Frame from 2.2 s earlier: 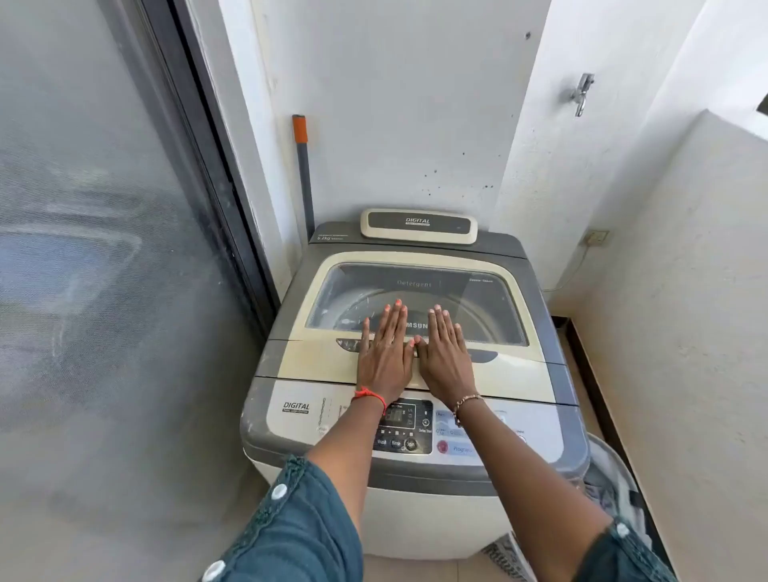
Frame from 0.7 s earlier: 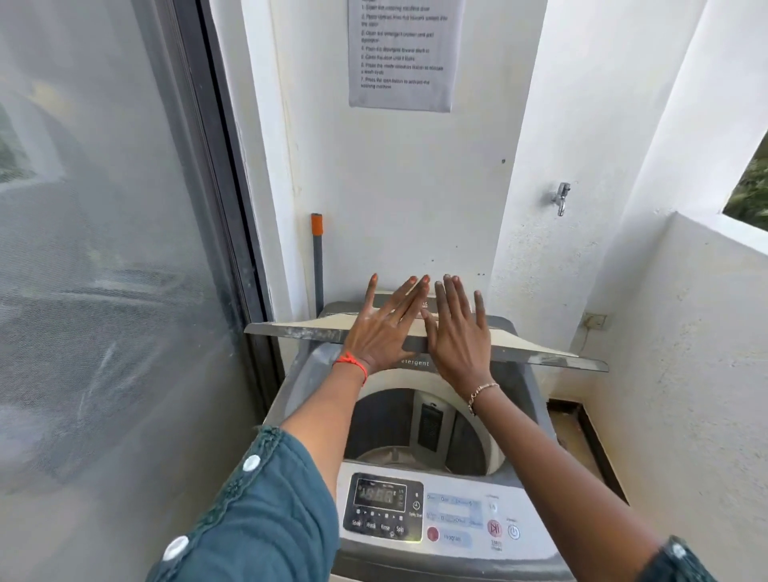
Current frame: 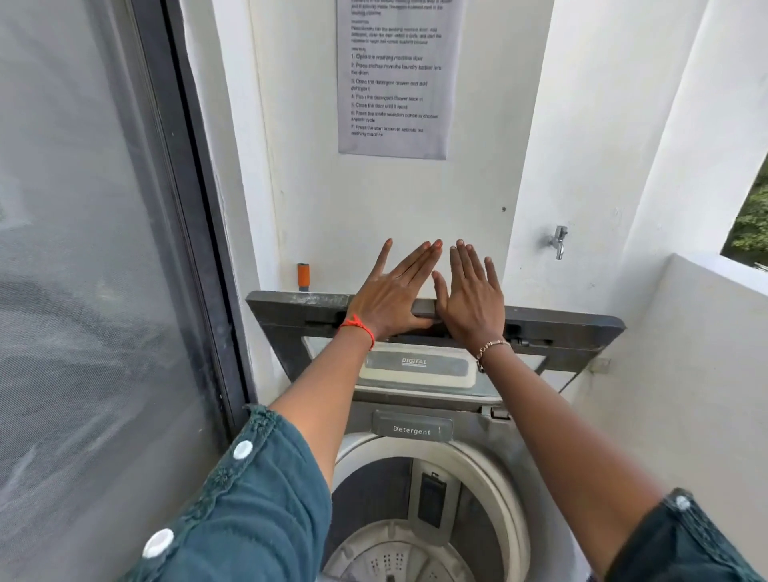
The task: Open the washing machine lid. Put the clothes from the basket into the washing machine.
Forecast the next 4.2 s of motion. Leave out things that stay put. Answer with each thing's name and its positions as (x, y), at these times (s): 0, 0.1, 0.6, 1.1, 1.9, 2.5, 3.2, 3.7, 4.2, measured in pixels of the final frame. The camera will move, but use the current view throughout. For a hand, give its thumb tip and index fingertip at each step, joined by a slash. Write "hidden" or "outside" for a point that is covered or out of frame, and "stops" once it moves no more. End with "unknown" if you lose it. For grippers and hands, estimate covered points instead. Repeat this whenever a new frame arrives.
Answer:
washing machine lid: (430, 352) (428, 345) (424, 326) (427, 324) (426, 324) (427, 328) (381, 321) stops
left hand: (442, 316)/(435, 245) (441, 303)/(436, 235) (437, 267)/(415, 214) (433, 264)/(414, 217) (433, 262)/(414, 222) (436, 272)/(417, 219) (717, 540)/(733, 447) outside outside
right hand: (438, 271)/(458, 243) (438, 262)/(458, 234) (440, 247)/(448, 232) (440, 243)/(443, 233) (441, 249)/(445, 235) (447, 266)/(451, 236) (745, 552)/outside outside outside

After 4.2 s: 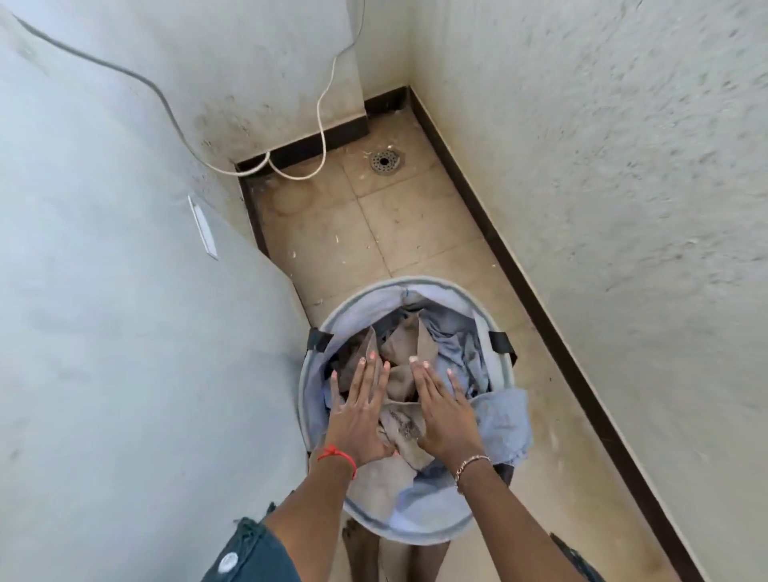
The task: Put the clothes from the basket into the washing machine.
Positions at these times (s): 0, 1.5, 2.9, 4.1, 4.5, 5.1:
beige garment: (396, 414) outside hidden hidden hidden (51, 382)
large grey-blue cloth: (470, 384) (470, 384) (470, 384) (437, 371) (440, 414) hidden

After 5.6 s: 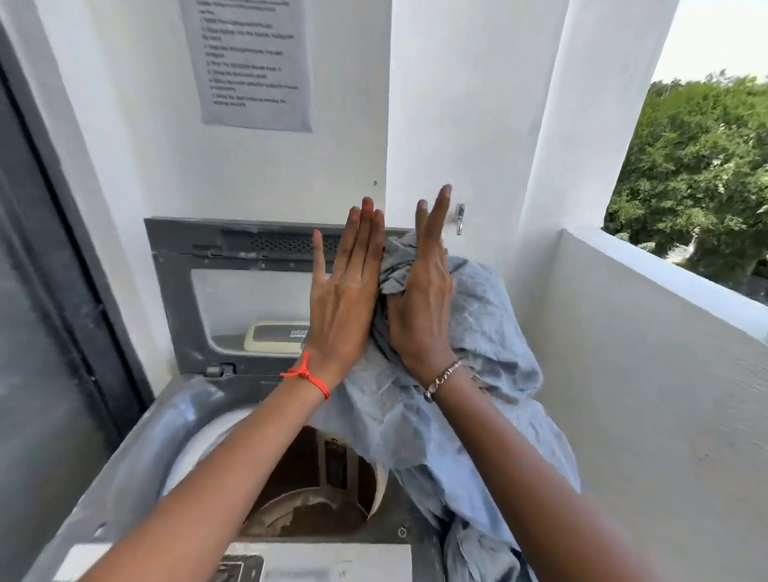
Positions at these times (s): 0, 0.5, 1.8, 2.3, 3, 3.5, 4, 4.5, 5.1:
large grey-blue cloth: (450, 384) (439, 485) (452, 486) (326, 411) (312, 521) stops
left hand: (360, 273)/(369, 209) (304, 433)/(327, 393) (387, 458)/(413, 407) (217, 402)/(249, 340) (348, 462)/(348, 386) (551, 562)/(579, 489) outside outside outside
right hand: (411, 277)/(445, 192) (332, 441)/(348, 386) (420, 472)/(415, 411) (263, 387)/(255, 336) (367, 448)/(396, 380) outside/(604, 569) outside outside outside

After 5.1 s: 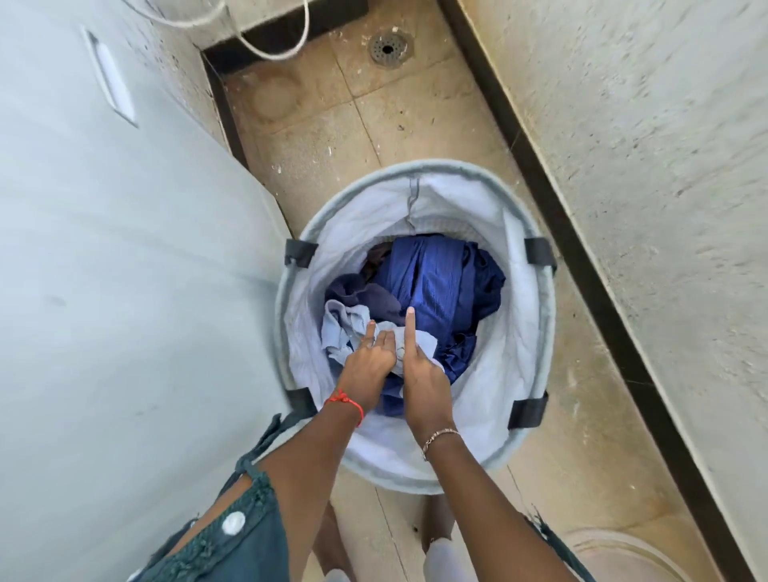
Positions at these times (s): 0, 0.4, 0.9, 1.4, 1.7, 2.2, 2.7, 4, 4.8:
light blue and navy sweatshirt: (370, 336) (316, 245) hidden hidden hidden hidden hidden hidden hidden
dark blue satin curtain with eyelets: (438, 288) (438, 288) (438, 288) (438, 288) (438, 288) (438, 288) (438, 288) (438, 288) (429, 319)

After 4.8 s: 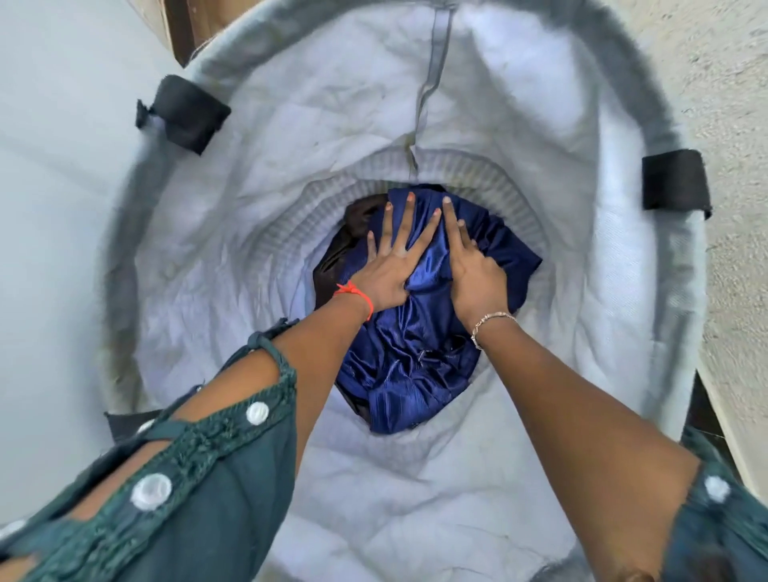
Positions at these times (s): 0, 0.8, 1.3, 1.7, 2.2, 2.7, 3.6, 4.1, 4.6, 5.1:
dark blue satin curtain with eyelets: (422, 306) hidden hidden hidden hidden (456, 252) (409, 286) (397, 260) hidden hidden

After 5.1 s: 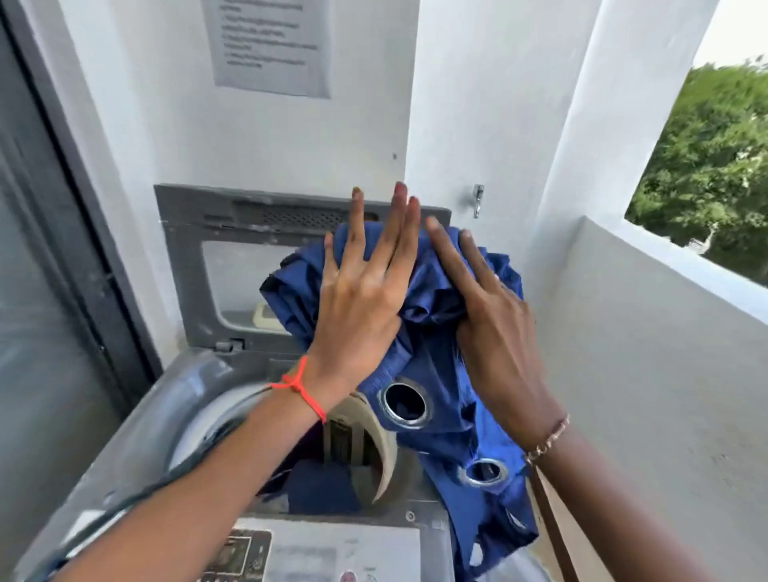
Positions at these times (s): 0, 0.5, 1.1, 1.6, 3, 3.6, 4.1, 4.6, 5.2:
dark blue satin curtain with eyelets: (420, 336) (260, 201) (352, 462) (392, 499) (372, 468) (289, 496) (304, 482) (304, 482) hidden
left hand: (366, 285)/(407, 201) (128, 23)/outside (281, 383)/(295, 347) (292, 462)/(306, 390) (340, 404)/(366, 382) (261, 429)/(294, 384) (416, 423)/(435, 366) (538, 524)/(553, 466) outside
right hand: (483, 312)/(430, 209) (285, 44)/outside (326, 414)/(311, 353) (338, 447)/(334, 390) (374, 415)/(382, 380) (293, 423)/(304, 380) (463, 442)/(492, 405) (560, 576)/(577, 539) outside

